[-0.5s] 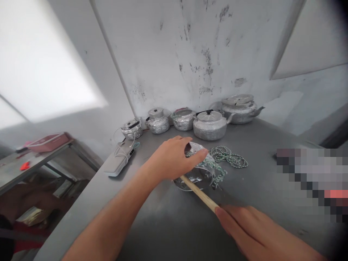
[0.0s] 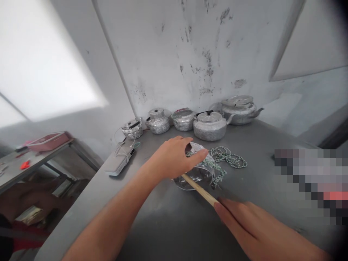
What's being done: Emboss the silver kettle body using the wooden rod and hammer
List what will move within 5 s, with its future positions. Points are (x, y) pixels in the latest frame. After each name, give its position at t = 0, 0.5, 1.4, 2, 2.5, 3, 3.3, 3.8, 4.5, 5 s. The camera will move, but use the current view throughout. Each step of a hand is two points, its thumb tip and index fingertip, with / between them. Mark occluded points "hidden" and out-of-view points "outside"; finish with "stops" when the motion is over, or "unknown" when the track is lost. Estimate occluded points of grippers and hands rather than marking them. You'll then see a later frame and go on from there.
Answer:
right hand: (221, 214)/(212, 210) (221, 212)/(199, 190) (226, 218)/(208, 193) (223, 215)/(203, 192) (220, 211)/(201, 192) (220, 208)/(205, 193) (217, 207)/(202, 195) (219, 208)/(205, 193) (220, 206)/(207, 193) (222, 217)/(206, 195)

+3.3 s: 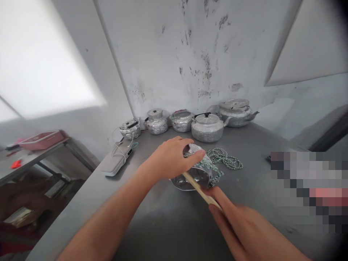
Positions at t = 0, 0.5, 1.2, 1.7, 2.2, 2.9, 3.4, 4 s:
right hand: (212, 208)/(198, 196) (214, 209)/(201, 194) (215, 206)/(203, 194) (217, 217)/(202, 196) (216, 214)/(201, 197) (217, 215)/(200, 197) (216, 217)/(201, 202) (213, 209)/(201, 201)

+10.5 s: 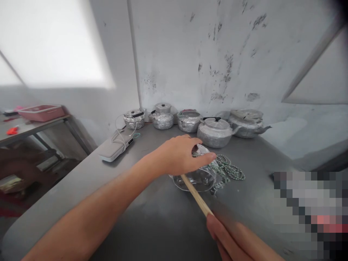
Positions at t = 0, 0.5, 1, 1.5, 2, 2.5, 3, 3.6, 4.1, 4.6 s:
left hand: (218, 156)/(204, 144) (218, 156)/(205, 145) (218, 153)/(189, 149) (203, 153)/(192, 134) (208, 155)/(205, 143) (207, 156)/(207, 150) stops

